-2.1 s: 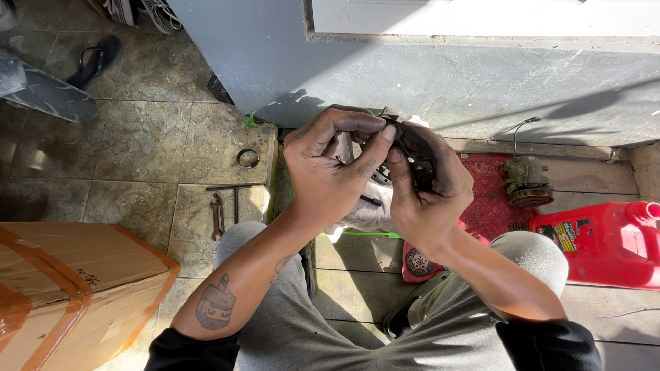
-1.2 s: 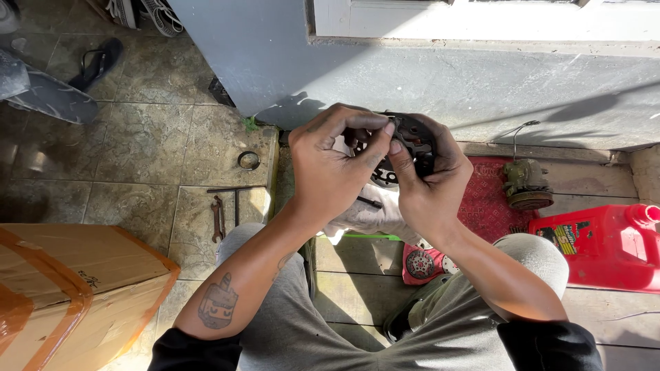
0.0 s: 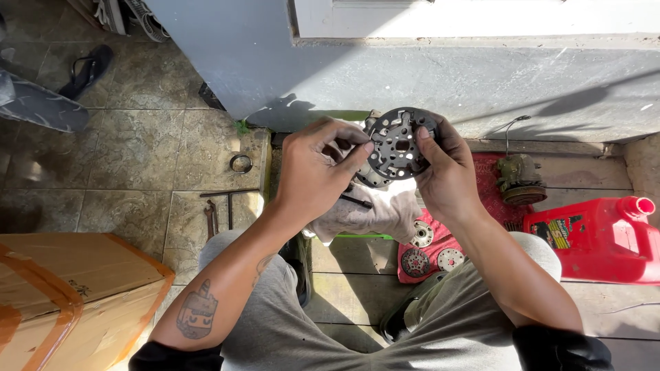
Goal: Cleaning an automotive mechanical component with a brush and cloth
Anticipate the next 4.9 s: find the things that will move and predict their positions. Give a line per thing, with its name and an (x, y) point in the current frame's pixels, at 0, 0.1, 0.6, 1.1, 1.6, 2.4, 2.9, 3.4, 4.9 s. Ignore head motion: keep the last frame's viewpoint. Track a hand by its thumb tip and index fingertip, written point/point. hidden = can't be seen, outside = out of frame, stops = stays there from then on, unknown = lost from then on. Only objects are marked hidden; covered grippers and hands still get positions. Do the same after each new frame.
black perforated round gasket plate: (402, 143) (400, 144) (393, 143) (387, 136) (384, 139) (388, 147) (377, 142) (387, 123) (375, 129)
left hand: (367, 143)/(367, 140) (371, 146)/(369, 141) (373, 165)/(372, 158) (373, 147)/(367, 145) (376, 134)/(368, 134) (367, 151)/(362, 148) (351, 136)/(348, 132) (347, 129)/(342, 128) (343, 127)/(338, 125)
right hand: (423, 131)/(415, 117) (420, 131)/(412, 118) (411, 143)/(405, 123) (411, 145)/(406, 123) (410, 146)/(401, 120) (358, 170)/(385, 136) (388, 131)/(383, 130) (399, 129)/(408, 127) (396, 138)/(396, 114)

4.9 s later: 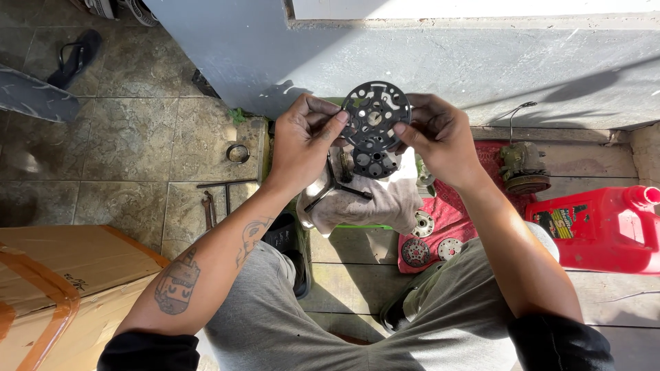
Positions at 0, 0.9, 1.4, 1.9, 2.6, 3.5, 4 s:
black perforated round gasket plate: (375, 116) (374, 145) (378, 142) (378, 138) (378, 144) (381, 140) (380, 128)
left hand: (342, 113)/(336, 112) (345, 153)/(347, 146) (339, 188)/(341, 186) (336, 194)/(335, 192) (346, 143)/(349, 141) (359, 133)/(360, 125) (354, 135)/(353, 129)
right hand: (397, 126)/(397, 100) (402, 140)/(397, 129) (406, 135)/(399, 130) (408, 134)/(402, 128) (410, 138)/(401, 131) (408, 141)/(406, 130) (403, 132)/(405, 114)

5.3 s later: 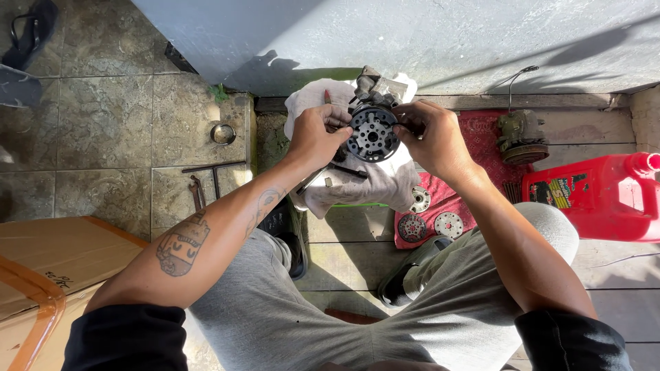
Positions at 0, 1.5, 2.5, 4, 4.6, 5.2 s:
black perforated round gasket plate: (371, 135) (368, 137) (371, 133) (369, 146) (372, 111) (374, 126)
left hand: (349, 130)/(348, 121) (345, 146)/(339, 138) (347, 133)/(340, 129) (345, 139)/(342, 137) (348, 124)/(348, 117) (349, 136)/(347, 127)
right hand: (397, 133)/(393, 114) (389, 135)/(389, 119) (399, 129)/(389, 112) (394, 144)/(384, 128) (402, 126)/(400, 91) (408, 123)/(394, 102)

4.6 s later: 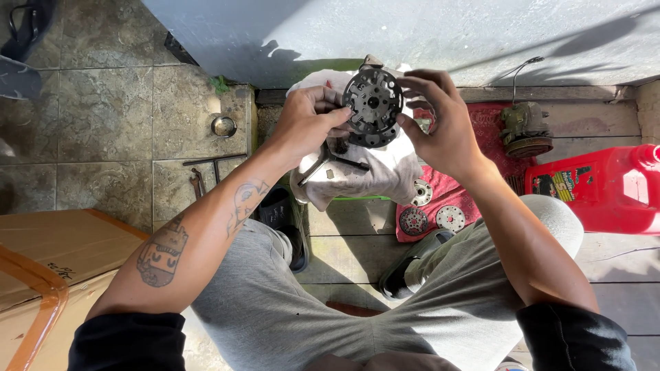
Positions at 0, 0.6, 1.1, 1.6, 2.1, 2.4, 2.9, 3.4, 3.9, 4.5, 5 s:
black perforated round gasket plate: (372, 102) (374, 117) (375, 105) (370, 119) stops
left hand: (348, 115)/(348, 108) (349, 128)/(347, 118) (362, 129)/(356, 121) (352, 135)/(345, 125) (363, 140)/(350, 130) (364, 138)/(350, 128) (369, 137)/(348, 118) (364, 138)/(343, 122) (358, 133)/(346, 124) (352, 123)/(346, 117) (352, 121)/(346, 118)
right hand: (402, 117)/(400, 80) (409, 114)/(395, 93) (401, 118)/(398, 78) (398, 119)/(396, 98) (400, 118)/(395, 104) (397, 120)/(391, 105) (398, 119)/(391, 100) (398, 117)/(394, 99) (394, 121)/(392, 96) (392, 144)/(387, 92) (390, 143)/(387, 90)

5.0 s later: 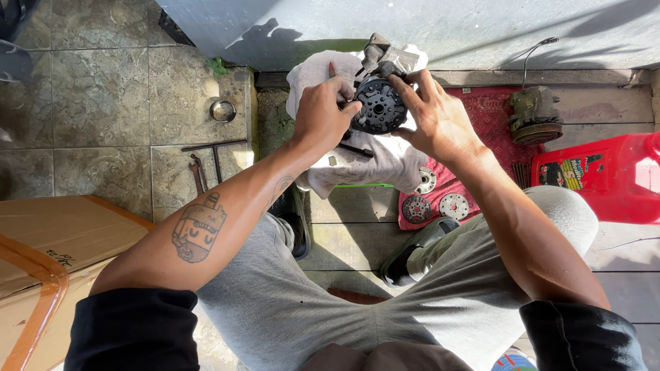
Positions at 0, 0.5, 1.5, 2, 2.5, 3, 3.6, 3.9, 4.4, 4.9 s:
black perforated round gasket plate: (378, 106) (379, 107) (379, 110) (381, 89) (388, 80) (384, 104) (386, 96) (384, 92) (377, 98) (383, 98)
left hand: (357, 106)/(350, 102) (355, 105)/(349, 104) (358, 101)/(355, 103) (356, 80)/(352, 84) (354, 87)/(347, 53) (363, 116)/(369, 94) (364, 97)/(365, 83) (361, 94)/(362, 79) (367, 94)/(365, 61) (358, 105)/(362, 75)
right hand: (396, 129)/(393, 73) (396, 132)/(389, 75) (395, 137)/(393, 85) (406, 93)/(402, 80) (437, 72)/(414, 76) (405, 92)/(410, 75) (401, 103)/(411, 73) (413, 91)/(410, 81) (406, 111)/(403, 105) (412, 108)/(412, 103)

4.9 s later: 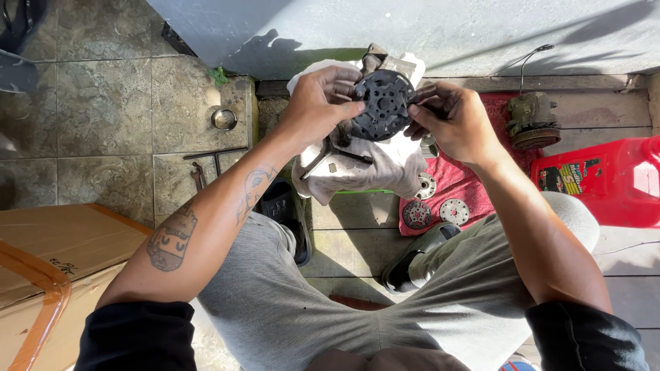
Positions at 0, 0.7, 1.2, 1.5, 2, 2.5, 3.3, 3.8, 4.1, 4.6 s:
black perforated round gasket plate: (383, 103) (379, 103) (381, 103) (378, 108) (374, 111) (374, 115) (387, 110) (391, 116) (373, 120) (374, 115)
left hand: (358, 109)/(362, 80) (353, 113)/(360, 91) (351, 110)/(360, 90) (356, 108)/(356, 89) (357, 97)/(359, 83) (360, 100)/(365, 84) (355, 98)/(371, 83) (370, 110)/(376, 88) (358, 108)/(365, 92) (362, 103)/(367, 89)
right hand: (411, 113)/(411, 108) (404, 109)/(406, 103) (410, 112)/(413, 99) (402, 119)/(403, 109) (403, 119)/(405, 108) (393, 137)/(396, 138) (401, 137)/(402, 140) (402, 135)/(405, 139) (395, 140)/(404, 131) (393, 136)/(397, 134)

